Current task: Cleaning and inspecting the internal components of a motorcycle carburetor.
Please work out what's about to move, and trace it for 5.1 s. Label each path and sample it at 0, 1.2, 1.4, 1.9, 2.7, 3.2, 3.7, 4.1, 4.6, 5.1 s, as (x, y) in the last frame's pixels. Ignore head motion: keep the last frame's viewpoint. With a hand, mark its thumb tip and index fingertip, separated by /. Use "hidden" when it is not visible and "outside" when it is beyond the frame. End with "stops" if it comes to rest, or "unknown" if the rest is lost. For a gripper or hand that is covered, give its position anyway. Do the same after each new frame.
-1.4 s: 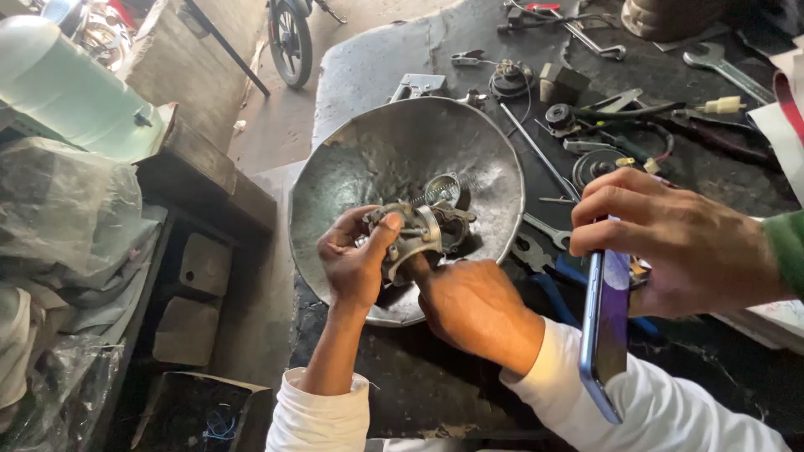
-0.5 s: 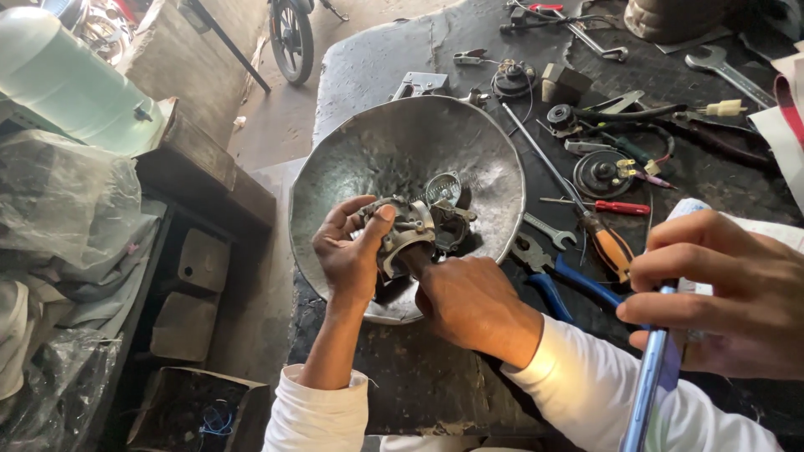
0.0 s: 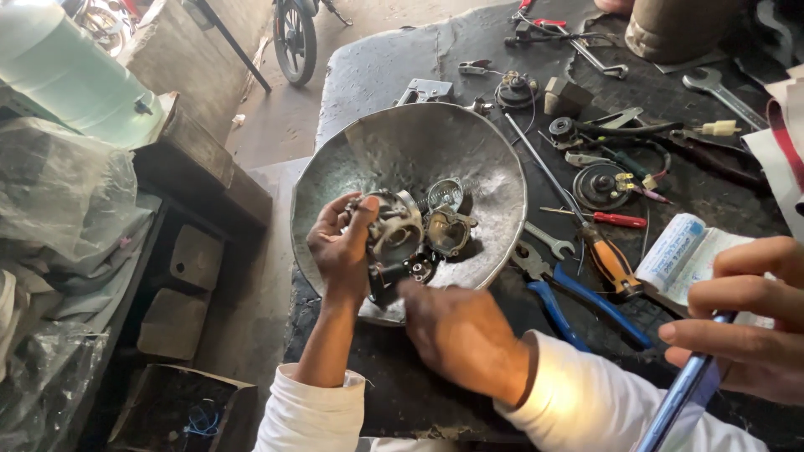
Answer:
left hand: (367, 204)/(361, 192) (371, 204)/(379, 198) (376, 203)/(381, 196) (359, 199)/(365, 191) (364, 199)/(373, 191) (355, 193)/(368, 196) stops
right hand: (415, 318)/(407, 291) (743, 369)/outside (724, 397)/outside (721, 402)/(796, 314) (601, 309)/(650, 205) (487, 241)/(477, 178) (492, 226)/(466, 162) (498, 224)/(465, 156) (500, 224)/(479, 150) (492, 251)/(491, 164)

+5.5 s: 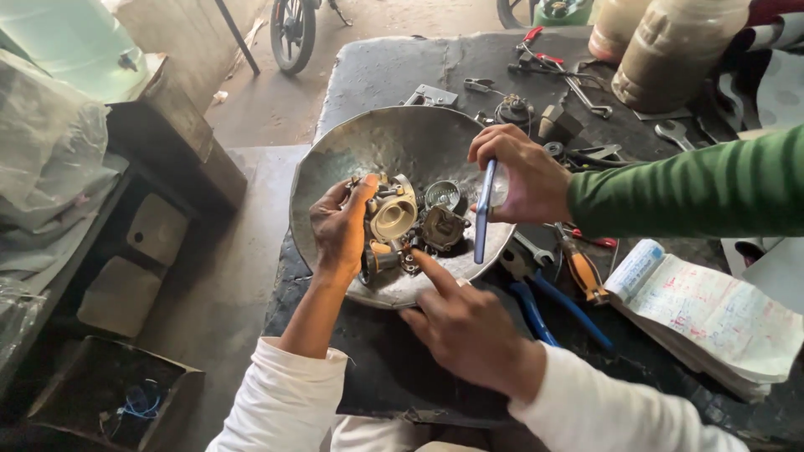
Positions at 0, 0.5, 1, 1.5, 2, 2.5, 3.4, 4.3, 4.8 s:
metal carburetor body: (391, 211) (393, 218) (390, 216) (378, 208) (386, 211) (382, 209) (382, 211) (372, 209) (367, 204)
left hand: (368, 181)/(375, 181) (380, 188)/(383, 193) (377, 186)/(380, 193) (362, 181)/(362, 180) (371, 187)/(372, 182) (367, 185)/(365, 184) (351, 180)/(367, 176) (349, 183)/(348, 163) (341, 186)/(341, 161)
right hand: (406, 318)/(434, 311) (368, 293)/(391, 263) (385, 299)/(394, 270) (389, 274)/(397, 269) (387, 263)/(399, 257) (377, 278)/(391, 269) (407, 218)/(402, 213) (376, 260)/(367, 254) (412, 244)/(404, 234)

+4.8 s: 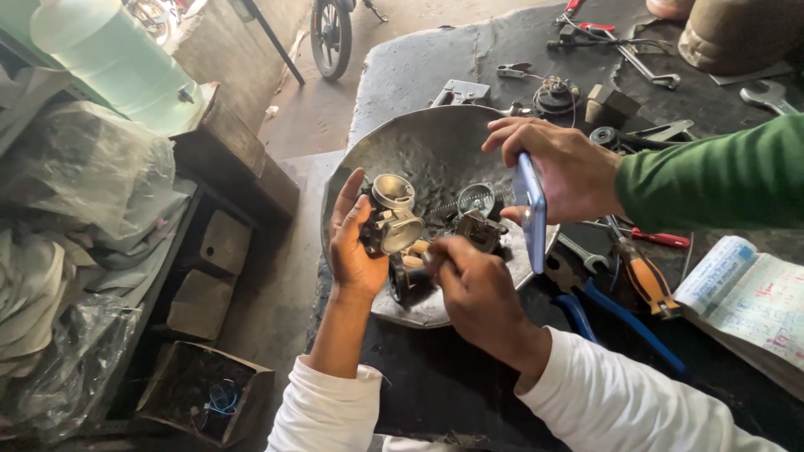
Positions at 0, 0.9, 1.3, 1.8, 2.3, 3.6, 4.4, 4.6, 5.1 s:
metal carburetor body: (392, 216) (391, 223) (399, 220) (395, 217) (389, 218) (388, 214) (408, 226) (407, 233) (403, 226)
left hand: (362, 201)/(363, 172) (371, 203)/(374, 177) (390, 207)/(385, 176) (373, 200)/(374, 172) (359, 196)/(371, 173) (347, 190)/(386, 186) (370, 197)/(401, 197) (383, 200)/(391, 184) (375, 203)/(367, 180)
right hand: (440, 259)/(431, 248) (430, 279)/(418, 262) (427, 284)/(426, 279) (417, 271)/(396, 273) (421, 278)/(427, 271) (413, 274)/(423, 224) (431, 241)/(426, 225) (429, 242)/(426, 224) (423, 288)/(412, 270)

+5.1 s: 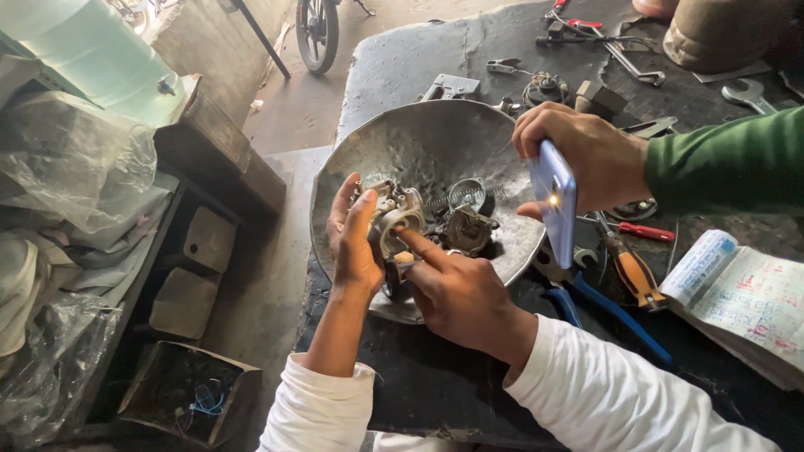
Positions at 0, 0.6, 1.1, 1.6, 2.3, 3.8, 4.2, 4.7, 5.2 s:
metal carburetor body: (396, 220) (402, 221) (401, 218) (377, 211) (389, 221) (400, 220) (378, 212) (397, 221) (387, 206)
left hand: (367, 196)/(358, 173) (379, 204)/(359, 168) (377, 201)/(361, 167) (333, 184)/(346, 175) (348, 190)/(357, 174) (413, 206)/(379, 178) (380, 188)/(348, 179) (405, 203)/(385, 183) (368, 186)/(370, 183)
right hand: (417, 281)/(405, 264) (403, 297)/(383, 295) (402, 279)/(382, 277) (419, 259)/(408, 252) (425, 295)/(440, 302) (439, 284)/(443, 280) (432, 264)/(448, 277) (423, 283)/(437, 283) (440, 251)/(433, 270)

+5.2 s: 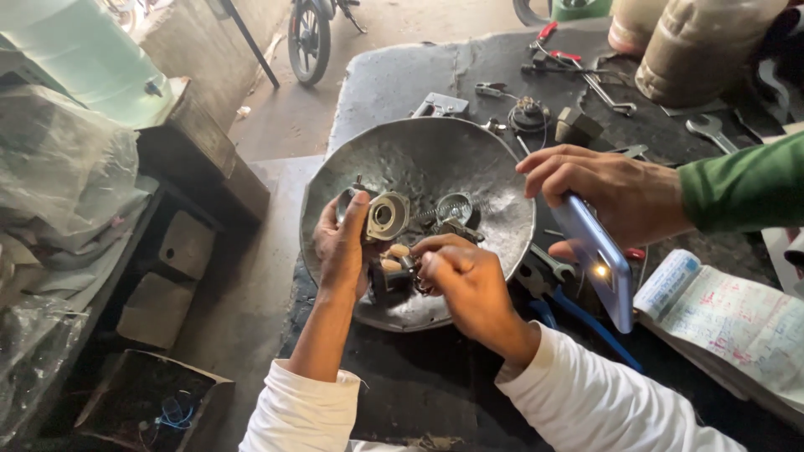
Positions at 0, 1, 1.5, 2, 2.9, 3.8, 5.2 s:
metal carburetor body: (377, 216) (401, 224) (386, 231) (375, 226) (370, 235) (383, 231) (386, 240)
left hand: (360, 195)/(361, 193) (371, 210)/(379, 190) (353, 201)/(358, 209) (341, 200)/(342, 203) (335, 203)/(336, 203) (354, 202)/(357, 200) (362, 210)/(361, 200)
right hand: (429, 260)/(422, 279) (430, 231)/(421, 223) (427, 249)/(415, 229) (418, 288)/(404, 271) (693, 388)/(706, 339) (472, 214)/(459, 167) (522, 259)/(495, 177)

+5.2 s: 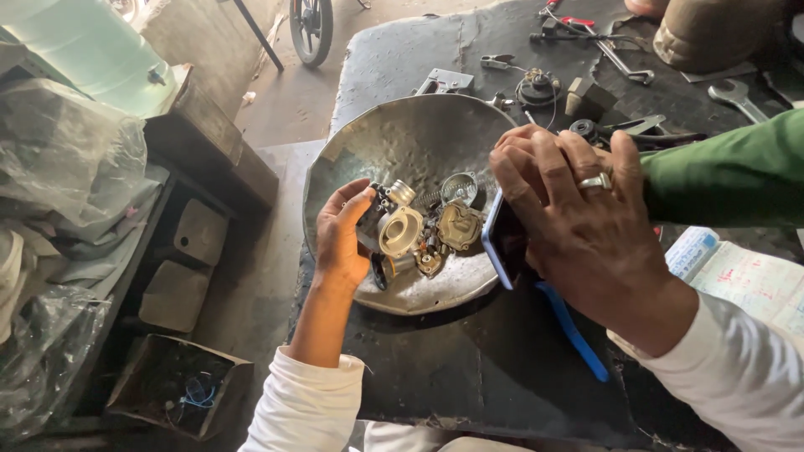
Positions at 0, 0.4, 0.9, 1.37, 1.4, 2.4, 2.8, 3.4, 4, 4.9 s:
right hand: (533, 241)/(503, 155) (479, 385)/(482, 327) (388, 331)/(416, 297) (392, 341)/(409, 307) (391, 339)/(409, 306) (402, 299)/(401, 286) (377, 273)/(359, 261) (413, 286)/(413, 273) (398, 290)/(402, 278) (419, 276)/(423, 272)

